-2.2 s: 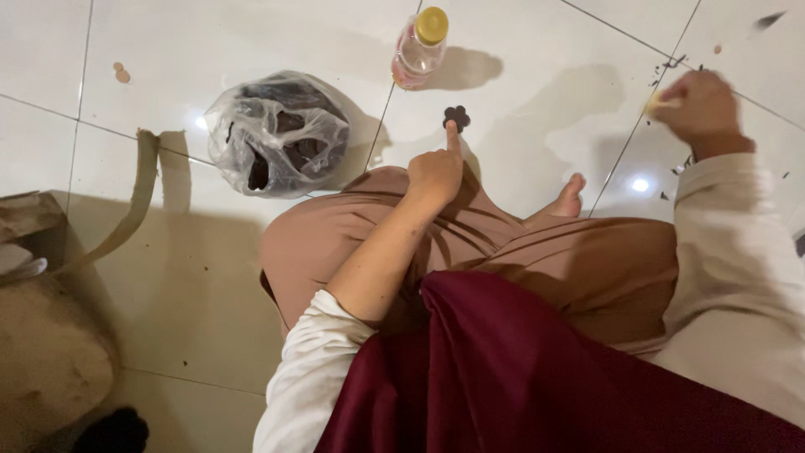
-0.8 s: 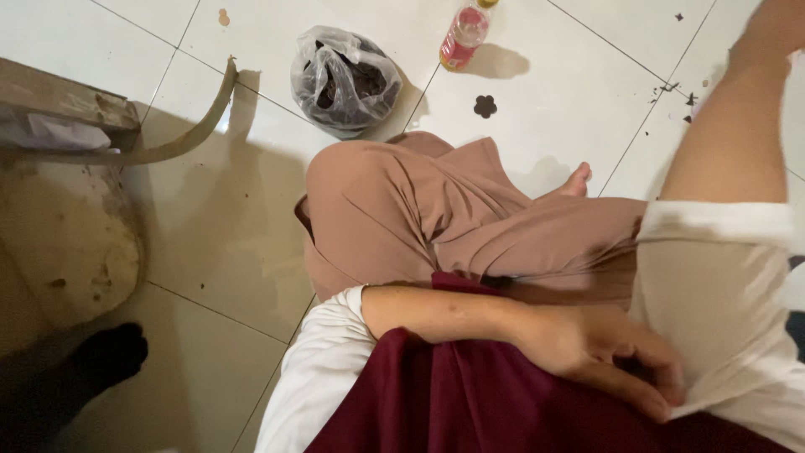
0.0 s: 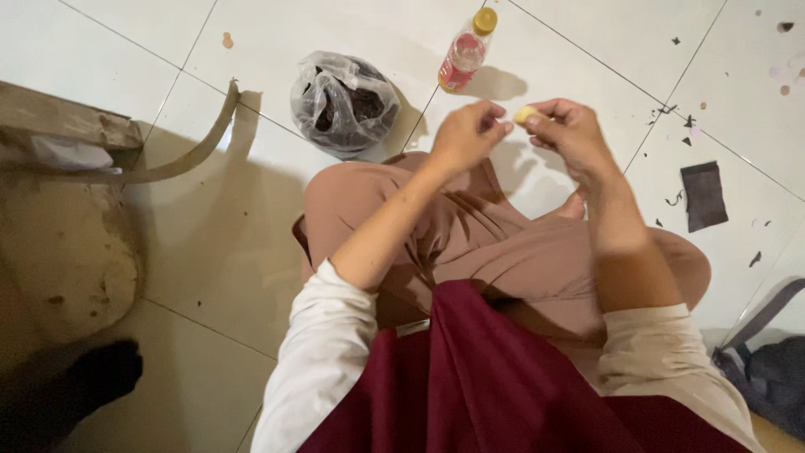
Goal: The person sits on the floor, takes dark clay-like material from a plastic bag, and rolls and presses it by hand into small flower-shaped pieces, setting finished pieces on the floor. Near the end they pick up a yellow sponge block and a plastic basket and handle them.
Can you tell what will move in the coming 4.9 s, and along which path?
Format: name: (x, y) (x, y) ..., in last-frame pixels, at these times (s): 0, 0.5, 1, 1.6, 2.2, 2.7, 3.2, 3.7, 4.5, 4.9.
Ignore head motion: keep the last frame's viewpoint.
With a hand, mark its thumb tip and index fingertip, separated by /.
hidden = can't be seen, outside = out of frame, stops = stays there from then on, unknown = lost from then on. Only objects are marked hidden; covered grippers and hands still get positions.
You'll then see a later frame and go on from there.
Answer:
small yellow sponge: (526, 116) (512, 134) (500, 129) hidden hidden (494, 141) hidden hidden (524, 134) hidden
left hand: (514, 135)/(506, 121) (497, 126)/(495, 126) (482, 129)/(480, 125) (479, 140)/(479, 139) (473, 136)/(480, 134) (473, 137)/(481, 133) (474, 138)/(478, 136) (474, 138)/(477, 136) (478, 150)/(486, 142) (473, 140)/(476, 137)
right hand: (535, 115)/(532, 112) (508, 121)/(508, 120) (503, 131)/(506, 127) (493, 139)/(497, 136) (494, 144)/(493, 139) (494, 145)/(496, 142) (487, 156)/(489, 149) (487, 156)/(490, 152) (515, 130)/(520, 128) (492, 145)/(495, 140)

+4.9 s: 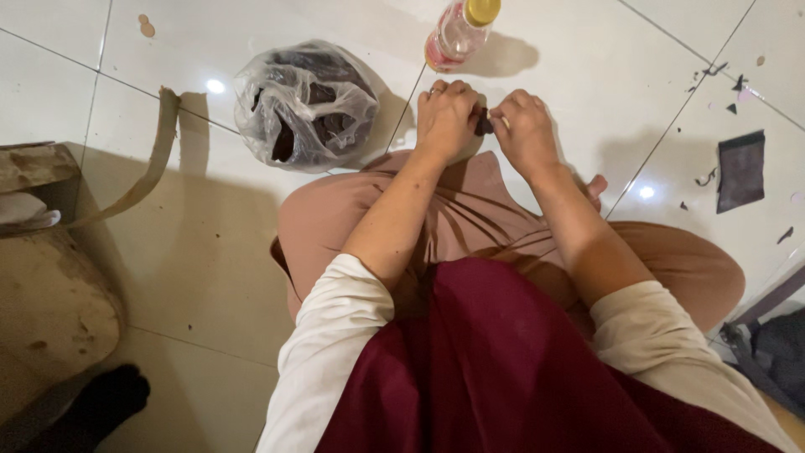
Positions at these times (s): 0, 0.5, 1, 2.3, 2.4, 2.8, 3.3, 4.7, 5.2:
small yellow sponge: hidden hidden hidden (522, 106) (504, 112) (514, 125) hidden hidden hidden
right hand: (494, 120)/(497, 115) (503, 131)/(505, 132) (499, 129)/(502, 128) (505, 106)/(515, 97) (495, 114)/(501, 104) (504, 122)/(507, 122) (500, 108)/(500, 104) (487, 112)/(486, 107) (486, 110)/(486, 105)

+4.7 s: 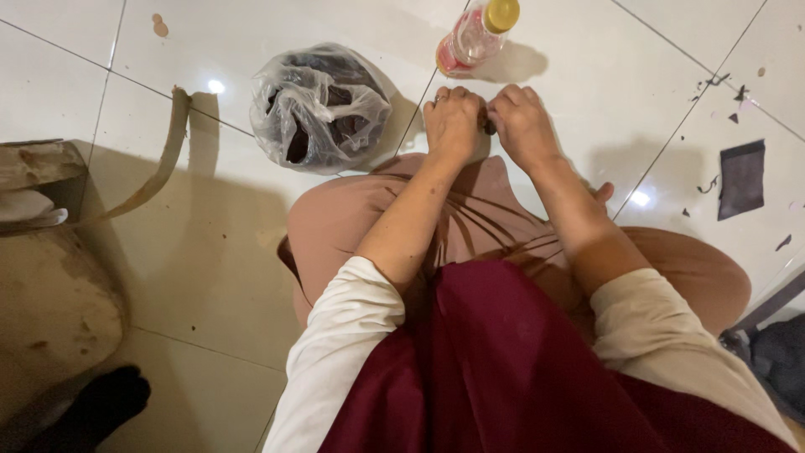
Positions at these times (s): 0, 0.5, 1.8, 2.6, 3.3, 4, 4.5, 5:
right hand: (494, 117)/(493, 112) (492, 115)/(492, 110) (499, 108)/(501, 104) (509, 119)/(515, 116) (517, 127)/(519, 128) (518, 117)/(525, 119) (505, 108)/(510, 105) (492, 114)/(493, 111)

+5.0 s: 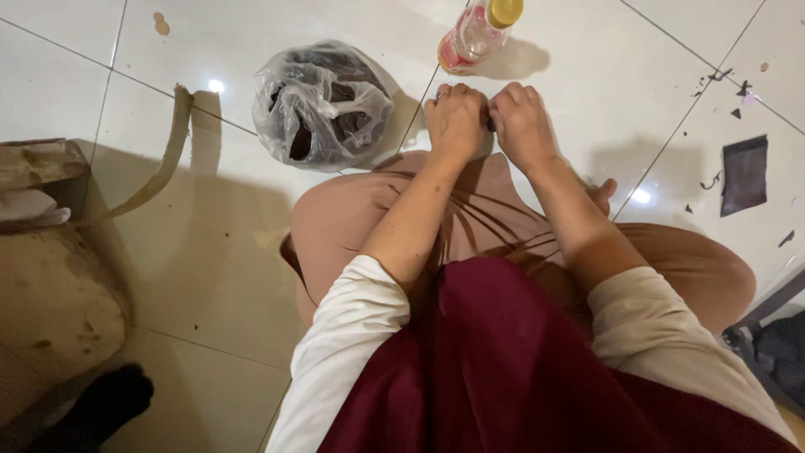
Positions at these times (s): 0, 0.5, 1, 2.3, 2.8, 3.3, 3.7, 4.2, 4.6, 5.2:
dark flower-shaped piece: (492, 120) (496, 116) (497, 116) (489, 117) (496, 115) (491, 134) (470, 160) (529, 186) (523, 186) (522, 201)
small yellow sponge: hidden hidden hidden hidden (552, 103) (605, 64) (568, 143) (528, 210) (559, 195) (535, 194)
gray slotted plastic basket-like stool: hidden hidden hidden (653, 18) (653, 18) outside (617, 73) (554, 127) (554, 127) (559, 135)
left hand: (479, 115)/(478, 111) (477, 116)/(477, 110) (478, 116)/(478, 111) (476, 118)/(476, 111) (480, 116)/(492, 101) (492, 130)/(492, 117) (475, 152)/(466, 138) (517, 173)/(511, 162) (518, 185)/(513, 177) (516, 190)/(492, 142)
right hand: (494, 112)/(494, 109) (504, 104)/(505, 100) (512, 99)/(514, 96) (499, 118)/(501, 115) (542, 102)/(547, 98) (604, 62)/(610, 60) (556, 145)/(576, 123) (520, 213)/(525, 197) (557, 192)/(558, 185) (531, 197)/(535, 194)

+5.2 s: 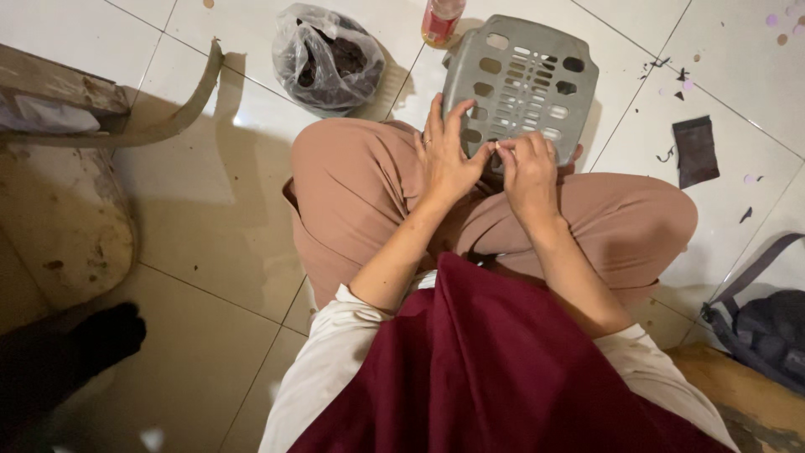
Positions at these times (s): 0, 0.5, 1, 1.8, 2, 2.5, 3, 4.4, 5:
dark flower-shaped piece: (496, 156) (499, 155) (498, 157) (500, 157) (496, 158) (496, 164) (491, 169) (479, 153) (483, 157)
small yellow sponge: (506, 147) (514, 163) (511, 144) (520, 150) (511, 148) (538, 171) (507, 162) hidden hidden
gray slotted plastic basket-like stool: (523, 93) (525, 93) (523, 92) (524, 93) (524, 92) (522, 93) (524, 94) (506, 93) (514, 94)
left hand: (491, 149)/(468, 101) (492, 149)/(470, 101) (493, 149)/(468, 101) (494, 148)/(469, 100) (492, 148)/(468, 101) (494, 157)/(471, 101) (488, 156)/(470, 106) (476, 141)/(457, 94) (478, 142)/(458, 100)
right hand: (502, 151)/(505, 146) (511, 166)/(515, 162) (502, 142)/(503, 136) (512, 146)/(515, 142) (502, 147)/(507, 143) (529, 165)/(532, 162) (501, 163)/(506, 158) (493, 156)/(497, 153) (503, 168)/(502, 165)

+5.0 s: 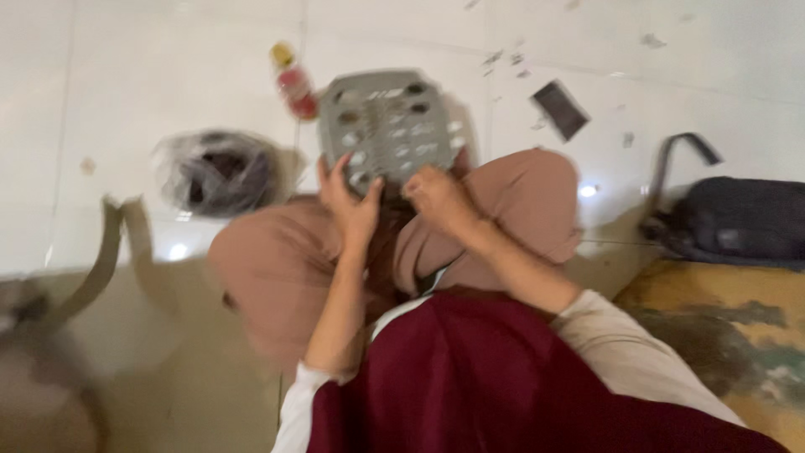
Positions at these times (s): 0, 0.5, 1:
small yellow sponge: hidden (411, 179) (421, 194)
right hand: (412, 192)/(410, 189) (398, 180)/(403, 173) (410, 195)/(414, 189)

